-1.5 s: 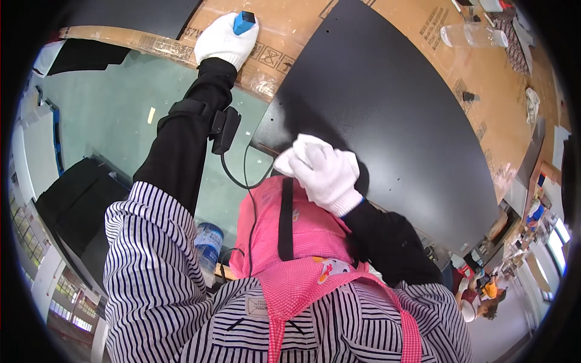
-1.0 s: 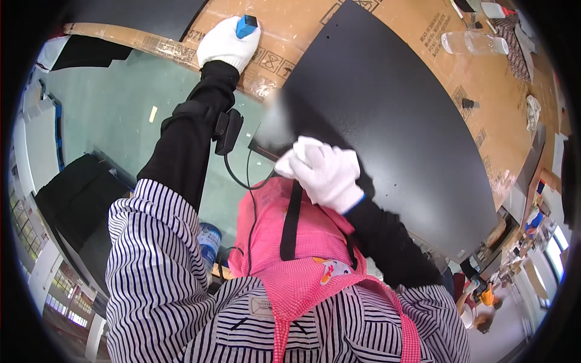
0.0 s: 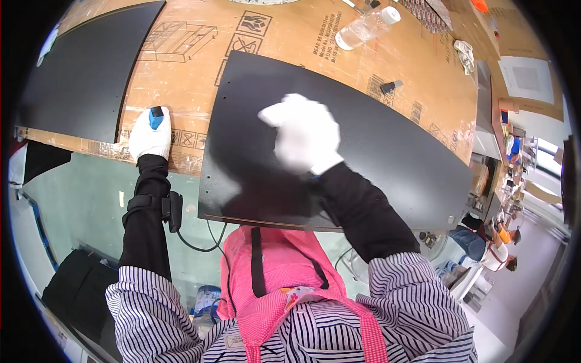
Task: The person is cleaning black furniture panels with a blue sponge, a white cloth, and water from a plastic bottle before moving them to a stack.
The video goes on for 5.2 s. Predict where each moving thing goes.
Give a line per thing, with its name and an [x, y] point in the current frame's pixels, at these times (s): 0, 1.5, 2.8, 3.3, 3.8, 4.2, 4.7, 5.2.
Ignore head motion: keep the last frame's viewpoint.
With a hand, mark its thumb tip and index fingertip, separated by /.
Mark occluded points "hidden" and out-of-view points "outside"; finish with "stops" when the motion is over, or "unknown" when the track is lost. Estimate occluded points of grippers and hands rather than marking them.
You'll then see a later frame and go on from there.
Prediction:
blue sponge block: [156, 117] [156, 119] [157, 121] [163, 113] [158, 119] [150, 121] [150, 113] [142, 103]
white wiping cloth: [283, 114] [348, 126] [208, 151] [241, 68] [232, 92] [283, 95] [394, 132] [411, 206]
left hand: [165, 107]/[159, 113] [164, 109]/[158, 117] [167, 108]/[161, 117] [170, 105]/[166, 117] [172, 108]/[166, 119] [161, 109]/[154, 118] [157, 102]/[152, 107] [150, 95]/[141, 101]
right hand: [287, 125]/[284, 118] [351, 120]/[351, 107] [217, 149]/[209, 145] [235, 71]/[237, 72] [234, 92]/[235, 87] [289, 108]/[291, 103] [395, 136]/[393, 132] [399, 199]/[405, 192]

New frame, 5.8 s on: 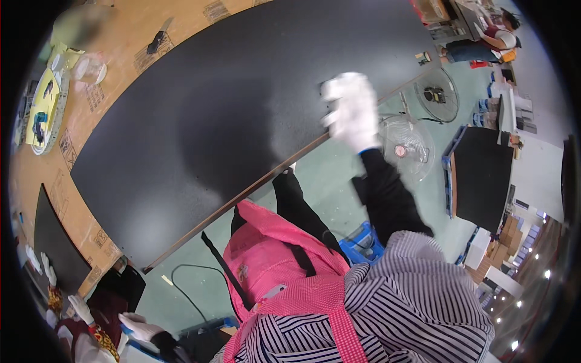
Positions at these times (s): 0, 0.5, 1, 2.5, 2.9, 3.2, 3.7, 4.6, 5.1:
blue sponge block: [131, 236] [252, 216] [274, 184] [155, 21] [158, 12] stops
white wiping cloth: [338, 98] [295, 116] [272, 120] [273, 11] [287, 24] [343, 9] [264, 34] [352, 8] [322, 11]
clear plastic bottle with white cap: [90, 69] [90, 69] [90, 69] [90, 69] [90, 69] [69, 102] [107, 60] [337, 31] [338, 45]
left hand: [118, 308]/[127, 308] [246, 201]/[258, 216] [265, 173]/[279, 186] [169, 20]/[162, 37] [170, 25]/[138, 49] [63, 93]/[49, 112] [94, 47]/[87, 51] [352, 46]/[340, 47] [368, 68]/[339, 62]
right hand: [330, 98]/[331, 94] [301, 127]/[299, 122] [274, 123]/[272, 112] [283, 13]/[278, 10] [296, 22]/[287, 11] outside [268, 35]/[268, 28] outside [323, 12]/[313, 4]

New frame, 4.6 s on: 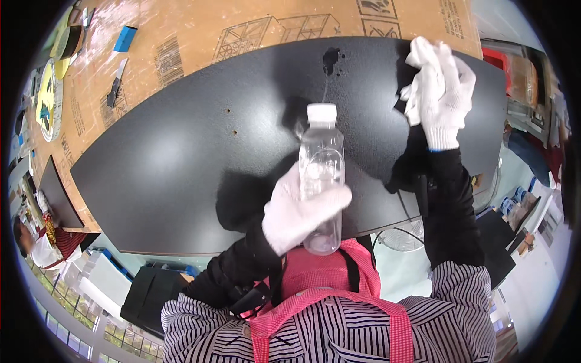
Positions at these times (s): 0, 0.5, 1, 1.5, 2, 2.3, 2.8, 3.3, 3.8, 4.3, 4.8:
white wiping cloth: [423, 80] [356, 85] [239, 107] [240, 110] [244, 111] [250, 116] [303, 75] [266, 88] [234, 99] [244, 133] [248, 121]
clear plastic bottle with white cap: [321, 180] [316, 196] [273, 219] [263, 226] [255, 218] [252, 214] [253, 198] [268, 201] [276, 227] [267, 231] [262, 220]
left hand: [344, 194]/[338, 173] [335, 242]/[322, 193] [294, 248]/[287, 209] [281, 258]/[274, 214] [278, 252]/[267, 197] [278, 249]/[266, 194] [276, 221]/[278, 186] [292, 231]/[288, 192] [290, 268]/[275, 210] [281, 270]/[266, 212] [278, 261]/[266, 207]
right hand: [429, 61]/[429, 45] [358, 86]/[344, 69] [252, 119]/[236, 115] [255, 116]/[229, 99] [259, 115]/[232, 96] [262, 122]/[238, 108] [307, 75]/[295, 57] [273, 85]/[263, 70] [245, 102]/[227, 81] [247, 136]/[237, 129] [252, 125]/[243, 114]

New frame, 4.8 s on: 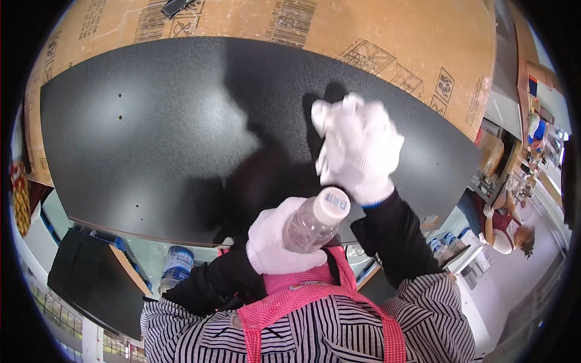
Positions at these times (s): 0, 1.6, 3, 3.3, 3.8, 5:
white wiping cloth: [329, 125] [390, 144] [477, 142] [451, 214] [437, 217] [473, 172]
clear plastic bottle with white cap: [315, 222] [334, 233] [410, 154] [395, 138] [380, 124] [399, 124]
left hand: [320, 261]/[314, 210] [353, 259]/[334, 192] [410, 153]/[418, 123] [394, 141]/[398, 114] [384, 119]/[384, 106] [404, 128]/[408, 116]
right hand: [329, 129]/[328, 116] [377, 156]/[384, 151] [473, 146]/[479, 143] [456, 209]/[455, 204] [438, 219]/[435, 215] [469, 170]/[473, 168]

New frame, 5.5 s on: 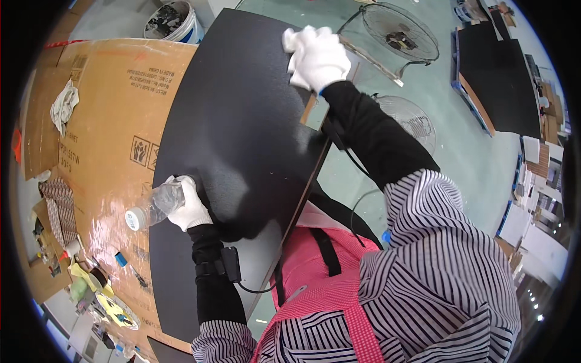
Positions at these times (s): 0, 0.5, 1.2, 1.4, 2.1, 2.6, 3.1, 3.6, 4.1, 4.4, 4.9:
white wiping cloth: [298, 53] [326, 76] [339, 78] [325, 106] [282, 216] [225, 212] [199, 78] [242, 286] [245, 309] [239, 311] [269, 104]
clear plastic bottle with white cap: [161, 202] [160, 202] [157, 202] [156, 208] [166, 190] [159, 215] [231, 335] [301, 327] [308, 331] [294, 337] [287, 329]
left hand: [181, 179]/[170, 179] [175, 181]/[164, 180] [179, 177]/[167, 177] [181, 176]/[168, 177] [192, 170]/[174, 173] [184, 191]/[176, 188] [239, 315]/[227, 316] [302, 307]/[275, 308] [301, 321]/[286, 324] [291, 322]/[273, 329] [296, 313]/[271, 315]
right hand: [292, 74]/[290, 59] [326, 80]/[330, 75] [341, 76]/[346, 64] [332, 99]/[336, 98] [290, 212]/[282, 202] [233, 203]/[226, 198] [192, 78]/[190, 65] [249, 282]/[235, 285] [247, 308]/[241, 311] [242, 311]/[234, 309] [259, 111]/[250, 102]

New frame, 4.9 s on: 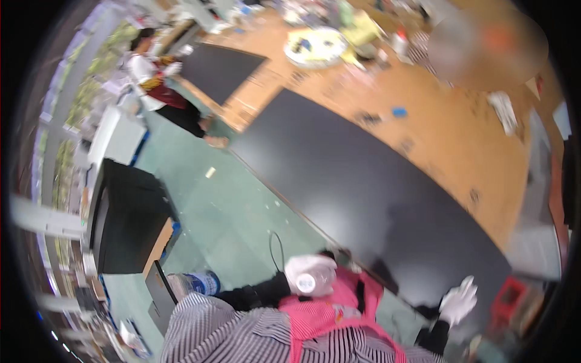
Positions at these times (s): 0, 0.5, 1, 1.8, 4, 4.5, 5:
white wiping cloth: [459, 294] [346, 218] [276, 136] [379, 221] [334, 169] [357, 76] [357, 76]
clear plastic bottle with white cap: [314, 279] [272, 235] [212, 204] [241, 136] [429, 123] stops
left hand: [329, 291]/[333, 266] [291, 248]/[291, 223] [229, 212]/[231, 199] [259, 167]/[271, 144] [282, 249]/[286, 245] [346, 197]/[348, 198] [400, 147]/[387, 141]
right hand: [458, 287]/[464, 282] [335, 213]/[335, 208] [265, 125]/[269, 121] [378, 216]/[384, 212] [343, 135]/[333, 142] [367, 261]/[352, 268] [379, 260]/[366, 273]

